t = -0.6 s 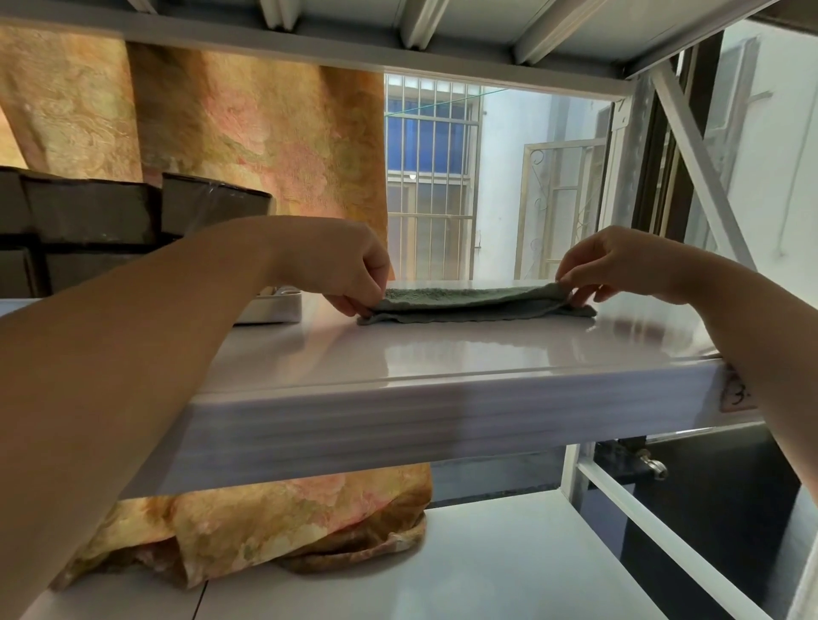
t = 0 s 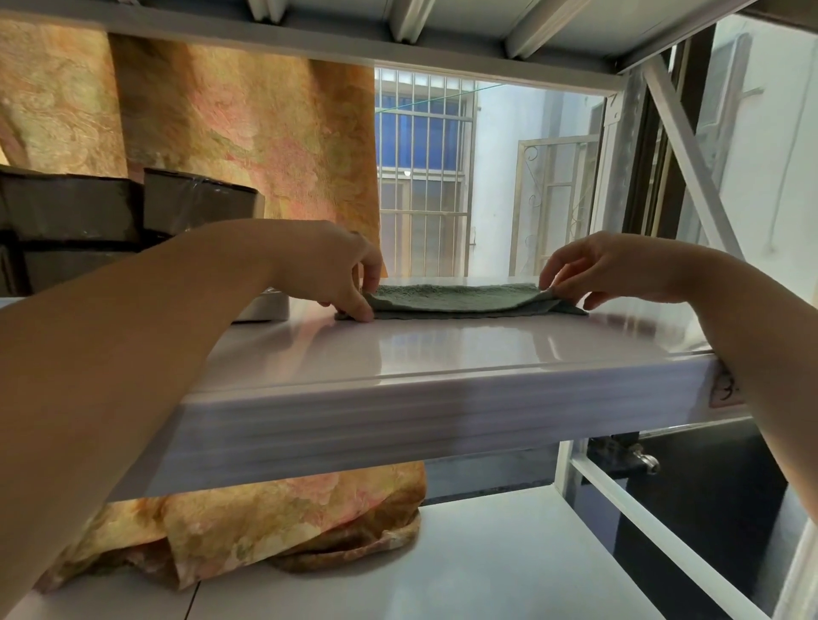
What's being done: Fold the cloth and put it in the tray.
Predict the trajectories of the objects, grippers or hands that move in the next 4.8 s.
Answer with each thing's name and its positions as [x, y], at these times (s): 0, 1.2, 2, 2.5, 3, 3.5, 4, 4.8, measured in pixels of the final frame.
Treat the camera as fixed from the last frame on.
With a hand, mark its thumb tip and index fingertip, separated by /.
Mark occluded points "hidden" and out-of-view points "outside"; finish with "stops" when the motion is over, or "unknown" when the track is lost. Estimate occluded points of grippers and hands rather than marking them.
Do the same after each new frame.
green cloth: [460, 302] [454, 258] [464, 285] [471, 308] [490, 312] [467, 311] [438, 316] [434, 324]
left hand: [380, 321]/[373, 300] [360, 208]/[357, 206] [376, 264]/[380, 273] [415, 291]/[408, 299] [414, 327]/[413, 305] [416, 291]/[405, 276] [365, 274]/[375, 278] [379, 301]/[372, 297]
right hand: [554, 300]/[543, 297] [567, 240]/[553, 244] [576, 241]/[562, 251] [552, 289]/[560, 297] [607, 308]/[583, 295] [537, 247]/[522, 237] [365, 296]/[354, 254] [379, 329]/[369, 328]

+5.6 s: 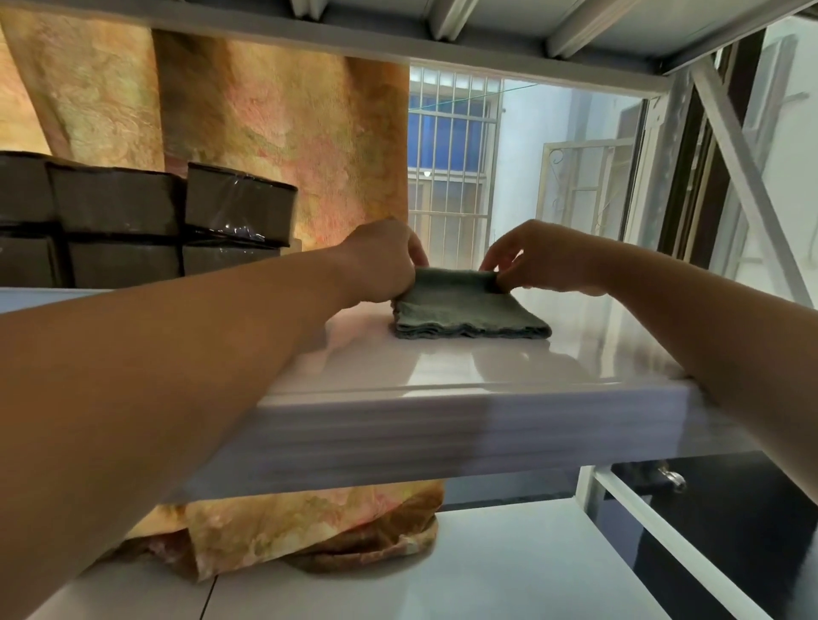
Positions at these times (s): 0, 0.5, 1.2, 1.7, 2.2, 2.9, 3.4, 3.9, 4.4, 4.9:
green cloth: [465, 309] [465, 302] [472, 317] [469, 316] [463, 262] [267, 167] [191, 262] [186, 284] stops
left hand: [400, 276]/[428, 263] [412, 279]/[441, 277] [447, 320]/[422, 324] [441, 307]/[434, 307] [432, 251]/[439, 240] [202, 158]/[217, 125] [142, 247]/[137, 237] [148, 270]/[125, 274] [163, 286]/[180, 294] [156, 273]/[170, 292]
right hand: [492, 286]/[476, 282] [516, 297]/[514, 289] [522, 326]/[526, 332] [504, 309]/[492, 315] [497, 255]/[488, 252] [331, 165]/[305, 153] [262, 249]/[251, 239] [228, 265]/[286, 292] [226, 294]/[190, 285] [235, 307]/[207, 300]

